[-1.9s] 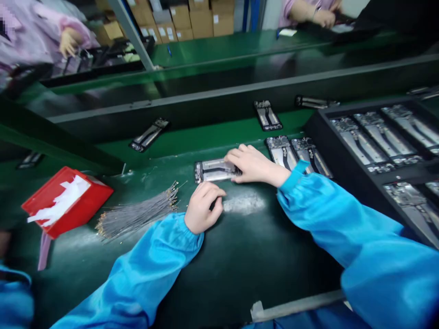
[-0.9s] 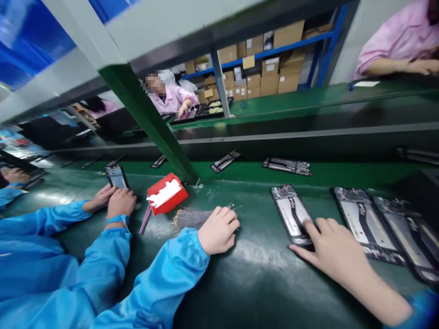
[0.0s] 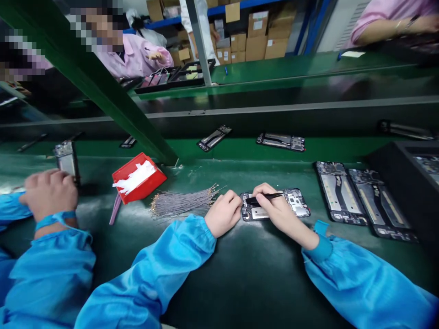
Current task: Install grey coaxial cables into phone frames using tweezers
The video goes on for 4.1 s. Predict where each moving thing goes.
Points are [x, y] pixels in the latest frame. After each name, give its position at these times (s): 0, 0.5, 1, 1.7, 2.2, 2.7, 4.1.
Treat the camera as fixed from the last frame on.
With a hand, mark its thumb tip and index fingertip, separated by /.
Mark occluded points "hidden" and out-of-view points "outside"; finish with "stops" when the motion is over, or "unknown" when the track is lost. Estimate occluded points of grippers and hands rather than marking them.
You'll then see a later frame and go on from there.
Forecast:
black tweezers: [265, 197] [263, 201] [262, 201] [262, 202] [260, 211] [309, 190] [325, 218]
left hand: [239, 207]/[241, 208] [240, 209]/[240, 213] [241, 208]/[239, 214] [240, 209]/[239, 213] [240, 210]/[239, 214] [237, 213]/[240, 214] [276, 223]/[272, 226]
right hand: [256, 196]/[254, 202] [252, 205]/[249, 204] [251, 205]/[249, 205] [251, 206]/[249, 205] [251, 211]/[249, 213] [291, 194]/[289, 195] [308, 219]/[305, 220]

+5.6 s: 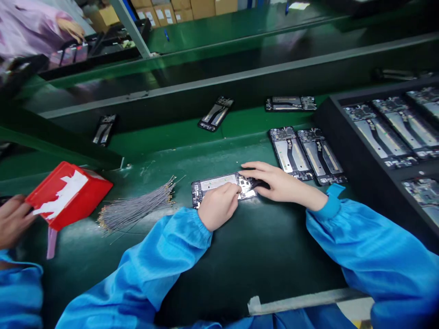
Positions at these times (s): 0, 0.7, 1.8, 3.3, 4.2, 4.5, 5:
black phone frame: [224, 188] [226, 187] [219, 186] [211, 185] [211, 187] stops
black tweezers: [257, 184] [255, 185] [248, 182] [245, 181] [242, 181] [236, 182] [235, 181]
left hand: [235, 196]/[240, 194] [238, 204]/[250, 200] [230, 204]/[242, 200] [228, 203]/[239, 203] [229, 198]/[232, 200] [228, 198]/[231, 199] [228, 206]/[232, 209]
right hand: [258, 187]/[241, 176] [255, 191]/[239, 173] [251, 194]/[235, 174] [246, 193]/[234, 177] [242, 196]/[234, 178] stops

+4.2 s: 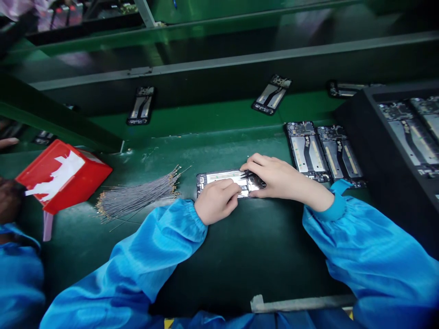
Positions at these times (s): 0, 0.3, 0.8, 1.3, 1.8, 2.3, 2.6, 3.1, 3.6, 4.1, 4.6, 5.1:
black phone frame: [230, 186] [228, 185] [228, 188] [226, 186] [228, 89] stops
black phone frame: [272, 94] [272, 94] [272, 94] [272, 94] [307, 78] [305, 82] [255, 156] [241, 178] [233, 179] stops
black tweezers: [252, 177] [246, 177] [244, 177] [244, 180] [250, 178] [256, 177] [260, 176] [237, 205] [238, 175] stops
left hand: [237, 194]/[239, 196] [236, 193]/[239, 195] [236, 202]/[240, 205] [234, 199]/[236, 203] [189, 203]/[199, 187] [183, 187]/[193, 187] [208, 181]/[213, 183] [205, 178]/[208, 180] [217, 188]/[216, 191] stops
right hand: [251, 192]/[243, 173] [250, 191]/[248, 177] [250, 192]/[246, 177] [244, 195]/[244, 177] [273, 99]/[291, 91] [301, 88]/[291, 91] [257, 176]/[258, 156] [228, 205]/[233, 194] [227, 180]/[224, 183] stops

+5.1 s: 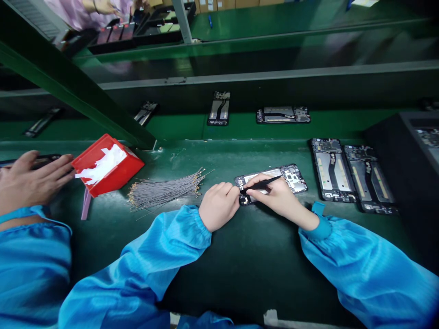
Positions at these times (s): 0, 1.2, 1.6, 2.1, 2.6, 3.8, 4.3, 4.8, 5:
black phone frame: [271, 185] [254, 187] [254, 186] [253, 186] [254, 187] [253, 187] stops
black tweezers: [263, 183] [318, 198] [315, 193] [314, 194] [315, 205] [286, 189] [281, 187] stops
left hand: [237, 195]/[235, 198] [262, 209]/[259, 210] [268, 202]/[265, 203] [268, 202]/[265, 203] [269, 202]/[265, 204] [267, 205]/[279, 205] [266, 205]/[276, 205] [258, 201]/[270, 203] [257, 201]/[269, 203]
right hand: [248, 189]/[247, 188] [296, 199]/[293, 196] [295, 194]/[292, 195] [296, 195]/[293, 196] [294, 205]/[291, 205] [285, 196]/[273, 175] [283, 198]/[267, 174] [280, 199]/[267, 174] [279, 198]/[264, 175]

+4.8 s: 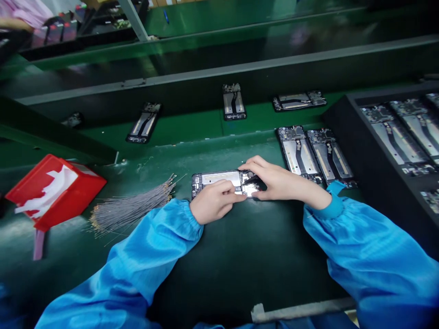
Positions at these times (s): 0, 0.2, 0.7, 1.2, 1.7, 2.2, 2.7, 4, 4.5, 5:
black phone frame: [225, 186] [224, 185] [226, 185] [220, 186] [222, 186] [220, 187] [221, 189] [199, 101] stops
black phone frame: [234, 101] [234, 101] [234, 101] [234, 101] [234, 101] [234, 101] [234, 101] [250, 106] [246, 124] [241, 153]
black tweezers: [252, 180] [251, 181] [250, 179] [246, 177] [245, 178] [237, 179] [237, 183] hidden hidden hidden
left hand: [233, 199]/[246, 199] [233, 199]/[245, 199] [232, 200]/[245, 200] [233, 200]/[242, 203] [231, 196]/[237, 198] [231, 195]/[235, 198] [231, 200]/[236, 204] [181, 189]/[181, 189] [197, 185]/[198, 180] [197, 189]/[204, 180]
right hand: [254, 192]/[239, 170] [254, 192]/[237, 172] [252, 193]/[237, 170] [246, 194]/[235, 169] [245, 193]/[232, 168] [243, 191]/[240, 177] [245, 192]/[240, 177] [255, 111]/[264, 104] unknown

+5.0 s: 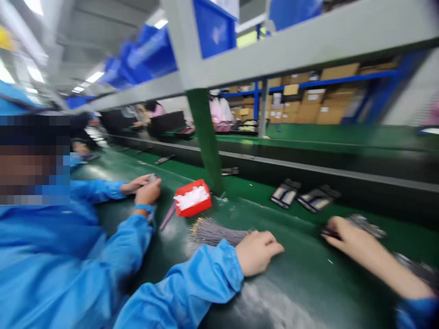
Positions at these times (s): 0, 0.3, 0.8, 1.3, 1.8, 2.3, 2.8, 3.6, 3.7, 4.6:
black phone frame: [348, 253] [346, 274] [343, 268] [342, 266] [341, 266] [340, 265] [339, 264] [347, 277] [346, 279] [341, 284]
black tweezers: hidden [297, 273] [332, 277] [337, 278] [337, 278] [336, 279] [335, 290] [414, 298] [421, 312] outside
left hand: [272, 255]/[282, 251] [284, 251]/[287, 255] [293, 273]/[292, 278] [296, 275]/[292, 279] [296, 274]/[291, 278] [296, 276]/[292, 279] [297, 276]/[292, 280] [301, 293]/[300, 294] [300, 289]/[298, 292] [338, 323]/[334, 323]

